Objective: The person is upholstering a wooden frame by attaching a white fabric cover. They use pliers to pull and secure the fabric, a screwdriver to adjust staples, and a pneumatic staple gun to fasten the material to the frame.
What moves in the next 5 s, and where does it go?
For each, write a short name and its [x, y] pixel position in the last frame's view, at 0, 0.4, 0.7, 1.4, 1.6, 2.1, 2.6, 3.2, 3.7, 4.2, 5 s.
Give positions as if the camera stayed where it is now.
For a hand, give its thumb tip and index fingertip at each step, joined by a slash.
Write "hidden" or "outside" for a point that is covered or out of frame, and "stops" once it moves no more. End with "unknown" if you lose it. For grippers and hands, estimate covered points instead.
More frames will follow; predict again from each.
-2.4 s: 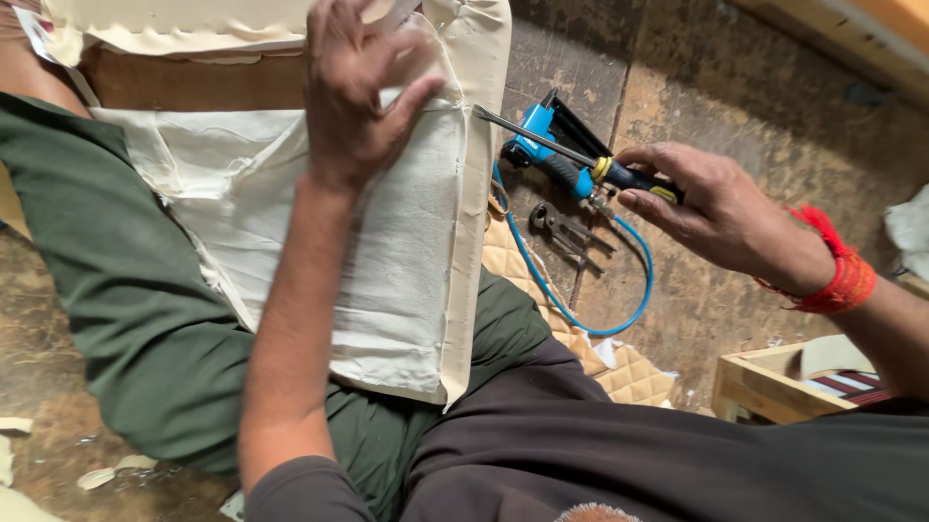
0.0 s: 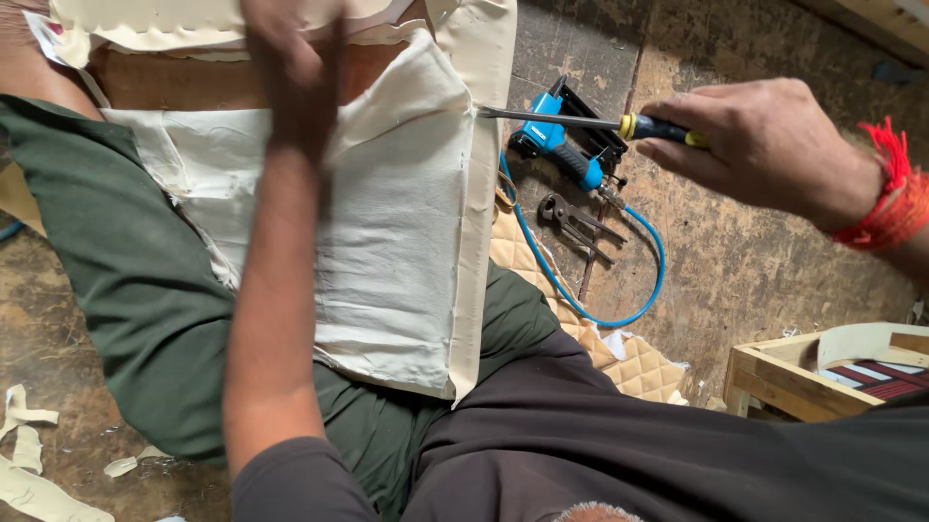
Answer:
screwdriver with black and yellow handle: [627, 126] [624, 131] [625, 136] [638, 135] [627, 123] [641, 93] [627, 118] [580, 144] [610, 172] [604, 177] [602, 191]
white fabric cover: [356, 239] [312, 235] [312, 237] [311, 233] [310, 233] [311, 229] [313, 229] [306, 227] [328, 242] [326, 235] [324, 223]
left hand: [348, 5]/[327, 7] [448, 149]/[431, 156] [453, 151]/[434, 154] [443, 150]/[431, 149] [452, 151]/[437, 152] [458, 155]/[436, 155] [466, 159]/[442, 163] [441, 127]/[428, 131] [342, 67]/[355, 71] unknown
right hand: [647, 153]/[649, 119] [644, 155]/[658, 114] [641, 161]/[655, 118] [655, 165]/[682, 128] [645, 152]/[682, 122] [652, 119]/[657, 87] [641, 148]/[661, 118] [597, 157]/[595, 181] [617, 187]/[616, 192] [618, 195]/[619, 197] [611, 212]/[611, 212]

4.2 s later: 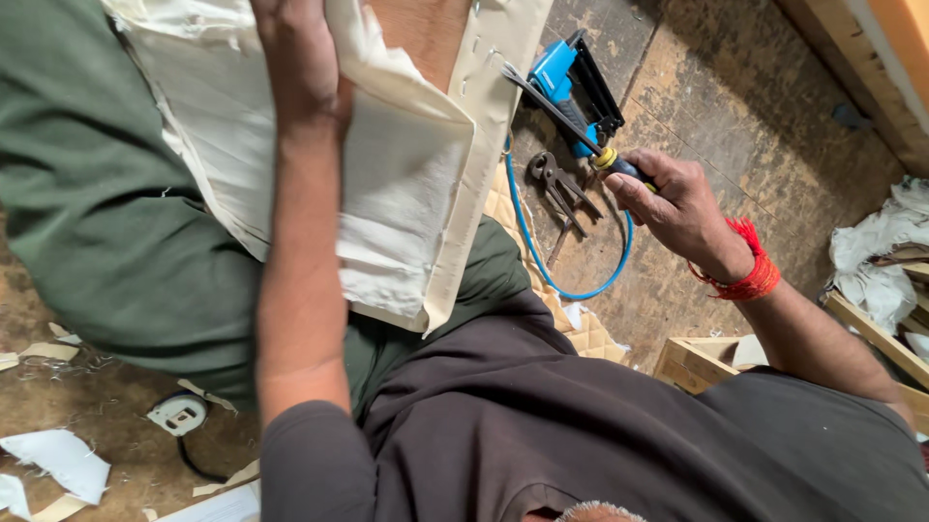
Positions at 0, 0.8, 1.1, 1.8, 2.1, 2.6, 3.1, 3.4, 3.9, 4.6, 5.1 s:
screwdriver with black and yellow handle: [604, 158] [598, 172] [594, 174] [565, 177] [564, 189] [536, 189] [540, 211] [533, 218] [565, 239] [533, 264] [529, 269]
white fabric cover: [292, 162] [296, 147] [298, 148] [298, 193] [298, 210] [293, 228] [283, 241] [278, 239] [276, 233] [292, 232] [324, 236]
right hand: [616, 180]/[613, 182] [603, 196]/[600, 196] [596, 196]/[590, 195] [565, 197]/[562, 198] [560, 204]/[564, 205] [534, 209]/[535, 210] [534, 228]/[544, 219] [530, 238]/[538, 224] [558, 255]/[553, 249] [546, 282]/[538, 261] [542, 278]/[532, 277]

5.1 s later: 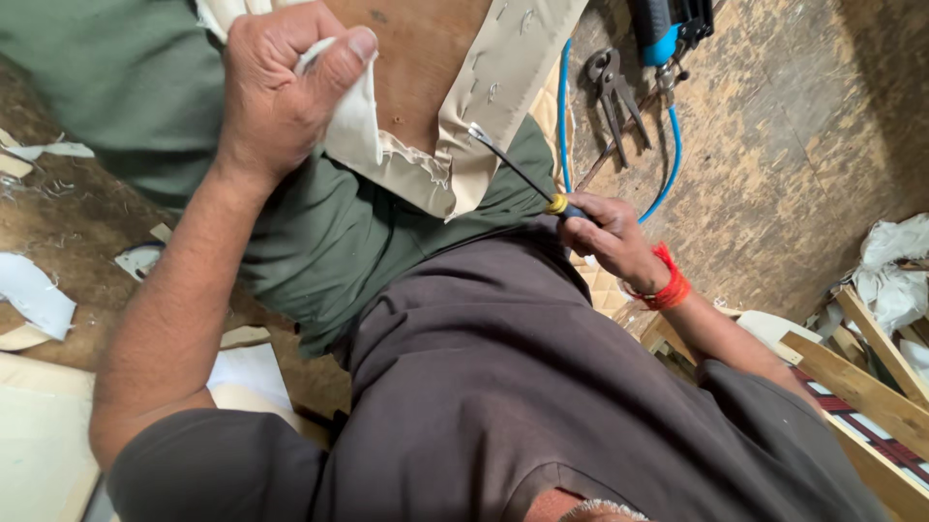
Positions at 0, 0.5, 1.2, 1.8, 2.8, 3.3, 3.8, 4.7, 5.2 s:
screwdriver with black and yellow handle: [557, 204] [568, 158] [583, 131] stops
dark metal pincer pliers: [614, 96] [614, 96] [634, 147] [570, 180] [399, 147] hidden hidden [402, 197] [420, 128]
white fabric cover: [341, 94] outside [239, 127] stops
wooden panel with cream upholstered edges: [414, 58] outside [380, 56] [380, 56] [377, 56] [370, 54] [392, 45] [400, 79] [386, 98]
left hand: [371, 46]/[353, 79] [438, 114]/[433, 84] [442, 197]/[409, 148] [549, 213]/[527, 150] [439, 138]/[440, 126] [458, 106]/[445, 102] [436, 109]/[434, 104] [434, 159]/[414, 139] [439, 169]/[407, 124]
right hand: [572, 219]/[559, 214] [567, 173]/[574, 168] [635, 165]/[619, 151] [693, 155]/[604, 112] [422, 221]/outside unknown

